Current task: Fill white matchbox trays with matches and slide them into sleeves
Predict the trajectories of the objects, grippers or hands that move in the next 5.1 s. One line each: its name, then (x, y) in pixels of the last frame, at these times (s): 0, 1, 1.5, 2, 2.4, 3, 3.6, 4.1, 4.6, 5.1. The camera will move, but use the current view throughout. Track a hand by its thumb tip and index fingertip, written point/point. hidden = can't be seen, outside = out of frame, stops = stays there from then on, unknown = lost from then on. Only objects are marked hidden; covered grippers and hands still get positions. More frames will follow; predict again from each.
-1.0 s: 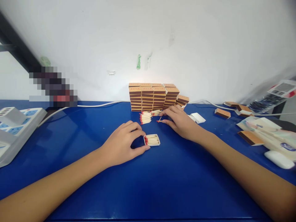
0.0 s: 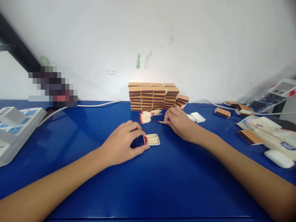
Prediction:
white matchbox tray: (152, 140) (152, 140) (152, 140) (151, 137) (144, 122) (146, 126) (148, 128) hidden hidden hidden
orange matchbox sleeve: (183, 99) (183, 99) (183, 99) (183, 98) (167, 117) (160, 123) (161, 125) (152, 144) (180, 81) (169, 81)
small bunch of red-tipped matches: (161, 122) (152, 138) hidden hidden hidden hidden hidden hidden hidden hidden
left hand: (149, 146)/(147, 138) (149, 146)/(147, 137) (148, 145)/(147, 137) (148, 143)/(147, 135) (142, 129)/(138, 124) (144, 133)/(143, 126) (146, 138)/(144, 128) (147, 164)/(147, 136) (146, 140)/(146, 133) (145, 139)/(146, 135)
right hand: (163, 120)/(166, 124) (155, 132)/(156, 136) (169, 120)/(170, 123) (184, 101)/(185, 96) (171, 123)/(169, 113) (164, 130)/(161, 118) (165, 136)/(160, 121) (159, 155)/(151, 137) (180, 86)/(185, 80) (170, 84)/(172, 83)

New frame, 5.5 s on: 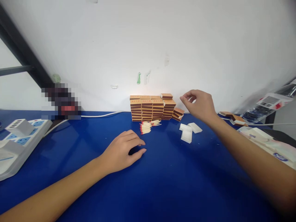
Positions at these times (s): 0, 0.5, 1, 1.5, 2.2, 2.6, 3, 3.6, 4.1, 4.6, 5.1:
orange matchbox sleeve: (179, 112) (184, 111) (147, 150) (140, 149) (138, 152) stops
white matchbox tray: (186, 136) (186, 136) (186, 136) (172, 142) (155, 148) (153, 151) stops
small bunch of red-tipped matches: hidden hidden hidden hidden hidden (156, 125) (160, 131) (160, 134) (160, 135) (160, 136) (160, 138)
left hand: (145, 150)/(146, 147) (144, 148)/(145, 146) (149, 158)/(146, 138) (140, 153)/(138, 145) (150, 157)/(149, 142) (151, 156)/(151, 146) (150, 157)/(149, 147) (150, 159)/(149, 147) (149, 159)/(148, 147) (149, 159)/(148, 146) (149, 158)/(147, 149)
right hand: (181, 98)/(182, 100) (183, 114)/(187, 109) (154, 152)/(151, 140) (175, 143)/(183, 145) (159, 157)/(157, 145) (161, 126)/(156, 124) (164, 132)/(163, 130) (163, 134)/(163, 135) (163, 135)/(164, 136) (164, 136)/(166, 137) (165, 135)/(166, 138)

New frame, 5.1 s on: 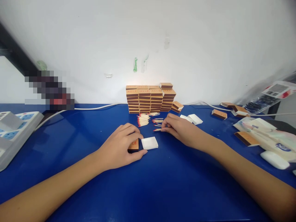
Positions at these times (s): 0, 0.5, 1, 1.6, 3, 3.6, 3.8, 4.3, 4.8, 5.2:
small bunch of red-tipped matches: (158, 130) (150, 142) (150, 144) (150, 145) (150, 145) hidden hidden hidden hidden hidden
red-tipped match: hidden hidden hidden (157, 127) (160, 126) (167, 138) (165, 140) (152, 141) (150, 145) (151, 146)
right hand: (163, 127)/(164, 130) (157, 136)/(157, 139) (157, 142)/(155, 144) (163, 125)/(163, 128) (166, 123)/(166, 126) (166, 134)/(170, 137) (167, 138)/(171, 140) (157, 137)/(159, 138) (154, 141)/(151, 143) (155, 134)/(156, 136)

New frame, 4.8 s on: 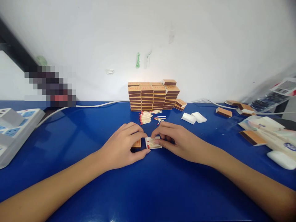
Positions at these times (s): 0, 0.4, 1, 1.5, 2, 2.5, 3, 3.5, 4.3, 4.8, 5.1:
small bunch of red-tipped matches: (161, 125) (161, 126) (161, 127) (161, 128) (161, 129) (160, 129) (158, 130) (156, 135) (154, 145) hidden hidden
right hand: (157, 140)/(153, 141) (158, 132)/(159, 134) (166, 123)/(163, 125) (167, 125)/(169, 129) (170, 121)/(170, 123) (163, 130)/(164, 128) (163, 128)/(164, 131) (163, 133)/(164, 137) (161, 135)/(162, 136) (159, 139)/(160, 143) (166, 121)/(163, 117)

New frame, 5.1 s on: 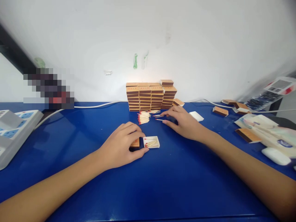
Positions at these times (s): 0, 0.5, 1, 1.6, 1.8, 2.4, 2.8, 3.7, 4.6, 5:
small bunch of red-tipped matches: (159, 118) (158, 124) (152, 142) hidden hidden hidden hidden hidden hidden hidden
red-tipped match: hidden (158, 115) (158, 115) (154, 132) (150, 140) hidden hidden hidden hidden hidden
red-tipped match: hidden hidden hidden hidden hidden (156, 119) (160, 122) (151, 140) hidden hidden
right hand: (164, 121)/(161, 117) (161, 123)/(162, 126) (163, 119)/(159, 116) (157, 129)/(159, 133) (153, 135)/(153, 138) (161, 118)/(162, 119) (164, 120)/(166, 123) (153, 139)/(156, 142) (152, 140)/(149, 141) (157, 120)/(159, 119)

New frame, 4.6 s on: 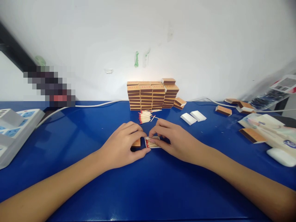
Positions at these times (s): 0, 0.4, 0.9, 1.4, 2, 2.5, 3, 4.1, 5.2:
small bunch of red-tipped matches: hidden hidden hidden hidden (146, 122) (146, 123) (150, 129) (151, 140) hidden
right hand: (152, 140)/(150, 141) (158, 119)/(160, 119) (158, 120)/(162, 121) (166, 119)/(168, 123) (163, 123)/(156, 125) (149, 124)/(149, 124) (154, 128)/(156, 131) (150, 125)/(151, 126) (150, 125)/(148, 125)

